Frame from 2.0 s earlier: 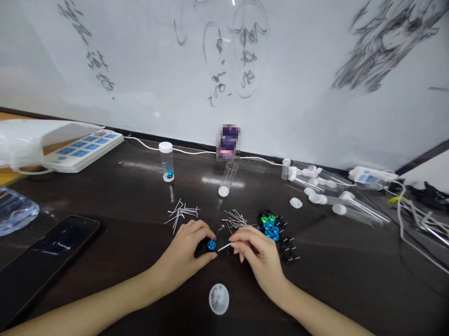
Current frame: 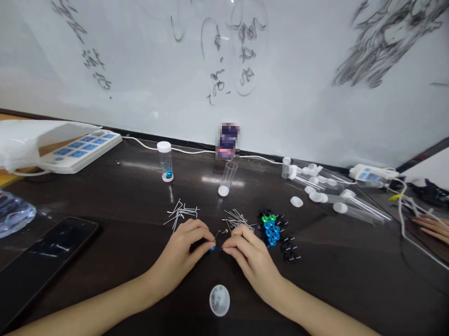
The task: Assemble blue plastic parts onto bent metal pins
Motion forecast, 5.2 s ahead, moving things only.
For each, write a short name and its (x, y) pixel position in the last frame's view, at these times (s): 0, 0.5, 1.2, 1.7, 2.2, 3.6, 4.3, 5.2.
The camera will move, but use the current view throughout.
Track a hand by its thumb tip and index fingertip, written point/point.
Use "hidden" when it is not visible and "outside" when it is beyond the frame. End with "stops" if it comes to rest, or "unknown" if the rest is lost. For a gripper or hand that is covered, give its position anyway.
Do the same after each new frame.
small silver hex key: (223, 247) (229, 263) (219, 285) (219, 285) (218, 285) (220, 273) (225, 256) (226, 241)
white round cap holding screws: (220, 300) (220, 300) (218, 293) (218, 292) (219, 292) (216, 283) (219, 288) (219, 288)
left hand: (214, 243)/(217, 245) outside/(223, 290) (219, 304)/(216, 292) (221, 305)/(216, 294) (220, 302)/(216, 293) (216, 293)/(214, 283) (224, 317)/(219, 274) (215, 244)/(215, 242)
right hand: (229, 246)/(223, 251) (236, 258)/(232, 267) (223, 283)/(220, 287) (222, 281)/(219, 287) (222, 281)/(219, 286) (226, 267)/(219, 271) (230, 247)/(232, 255) (236, 245)/(240, 253)

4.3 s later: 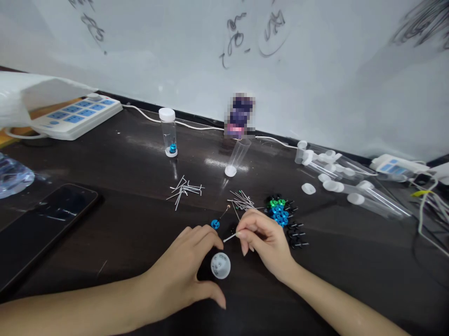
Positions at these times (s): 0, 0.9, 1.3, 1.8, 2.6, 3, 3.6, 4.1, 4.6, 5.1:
blue part with bent metal pin: (215, 224) (216, 219) (219, 220) (219, 222) (218, 224) (218, 227) (215, 225) (210, 214) (212, 222) (211, 220)
small silver hex key: (231, 237) (233, 222) (230, 224) (229, 226) (228, 227) (228, 228) (229, 230) (227, 222) (229, 228) (227, 226)
left hand: (227, 294)/(223, 254) (221, 224)/(220, 222) (221, 225)/(224, 221) (224, 228)/(222, 224) (223, 230)/(223, 227) (222, 232)/(228, 227) (223, 226)/(226, 231) (217, 217)/(217, 221) (222, 226)/(222, 229) (222, 224)/(221, 228)
right hand: (238, 229)/(239, 236) (243, 227)/(248, 235) (239, 229)/(245, 240) (239, 234)/(243, 244) (237, 233)/(241, 245) (234, 230)/(237, 240) (231, 231)/(233, 240) (232, 234)/(233, 229) (240, 229)/(237, 239) (237, 231)/(232, 230)

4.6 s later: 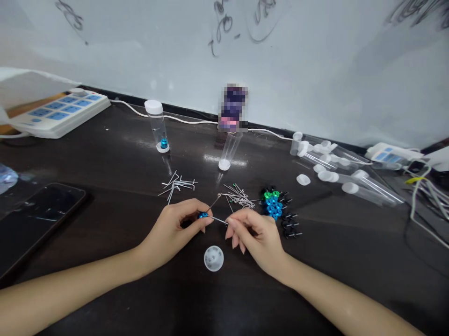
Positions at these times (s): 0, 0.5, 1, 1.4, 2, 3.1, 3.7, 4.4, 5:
blue part with bent metal pin: (203, 216) (202, 214) (204, 216) (204, 214) (208, 220) (205, 220) (205, 225) (208, 231) (204, 223)
small silver hex key: (220, 220) (218, 219) (218, 218) (217, 216) (220, 221) (219, 223) (217, 226) (218, 231) (221, 223)
left hand: (213, 219)/(213, 222) (212, 217)/(212, 221) (213, 221)/(214, 222) (213, 220)/(213, 220) (218, 225)/(215, 225) (216, 223)/(217, 227) (216, 230)/(218, 231) (220, 234)/(222, 238) (217, 226)/(217, 231)
right hand: (231, 221)/(229, 231) (228, 224)/(223, 223) (228, 220)/(223, 227) (222, 220)/(219, 221) (223, 233)/(216, 223) (226, 223)/(220, 220) (231, 227)/(220, 228) (231, 234)/(220, 233) (232, 225)/(225, 222)

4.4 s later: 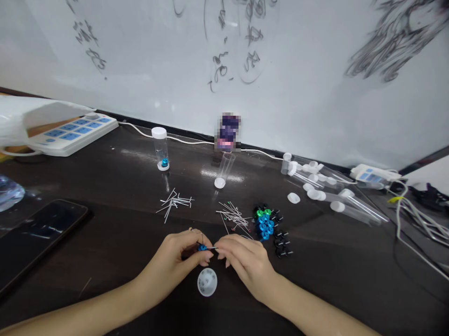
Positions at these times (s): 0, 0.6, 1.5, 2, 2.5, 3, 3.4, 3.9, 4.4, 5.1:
blue part with bent metal pin: (202, 248) (199, 240) (198, 241) (199, 240) (200, 244) (200, 243) (198, 237) (199, 238) (201, 240) (201, 244)
small silver hex key: (212, 248) (215, 241) (213, 242) (213, 242) (215, 244) (213, 244) (211, 239) (211, 240) (210, 243) (213, 247)
left hand: (213, 252)/(215, 256) (210, 243)/(211, 248) (209, 242)/(210, 246) (210, 242)/(211, 247) (212, 248)/(213, 251) (211, 246)/(214, 251) (210, 240)/(210, 243) (212, 242)/(211, 246) (213, 248)/(211, 245) (213, 246)/(212, 250)
right hand: (223, 251)/(213, 251) (225, 243)/(218, 239) (225, 247)/(212, 242) (226, 245)/(214, 243) (225, 245)/(216, 249) (221, 243)/(214, 241) (220, 251)/(213, 239) (222, 248)/(215, 241) (225, 253)/(215, 244) (220, 250)/(214, 243)

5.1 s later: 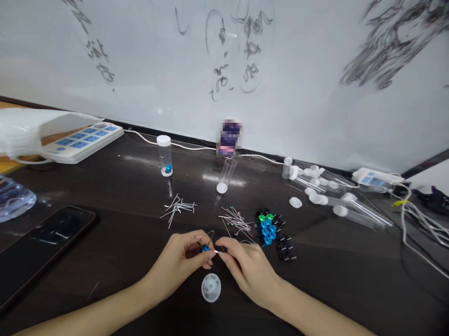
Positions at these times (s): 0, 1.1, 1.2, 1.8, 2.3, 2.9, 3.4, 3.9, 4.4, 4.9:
left hand: (217, 251)/(216, 254) (217, 248)/(214, 251) (217, 249)/(215, 250) (217, 252)/(216, 254) (218, 256)/(217, 253) (215, 257)/(214, 250) (217, 260)/(214, 253) (216, 260)/(212, 253) (215, 258)/(215, 254) (218, 254)/(216, 249)
right hand: (224, 255)/(217, 248) (228, 250)/(221, 249) (229, 250)/(221, 249) (227, 254)/(216, 250) (227, 250)/(218, 255) stops

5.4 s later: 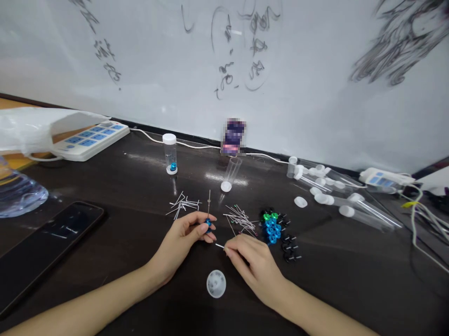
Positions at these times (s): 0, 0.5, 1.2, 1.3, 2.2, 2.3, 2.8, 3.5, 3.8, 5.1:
blue part with bent metal pin: (208, 224) (211, 227) (210, 224) (211, 226) (215, 232) (214, 230) (213, 228) (213, 229) (214, 234) (217, 250)
left hand: (211, 223)/(217, 219) (212, 222)/(218, 220) (214, 224)/(217, 221) (215, 226)/(218, 222) (219, 233)/(220, 229) (218, 231)/(222, 227) (217, 231)/(221, 226) (218, 232)/(222, 227) (221, 242)/(219, 234) (226, 260)/(222, 258)
right hand: (230, 249)/(225, 256) (226, 250)/(221, 247) (227, 249)/(218, 245) (229, 249)/(218, 246) (223, 252)/(225, 253) (222, 253)/(225, 254) (223, 250)/(225, 254) (231, 251)/(222, 249) (233, 245)/(229, 252) (229, 249)/(227, 265)

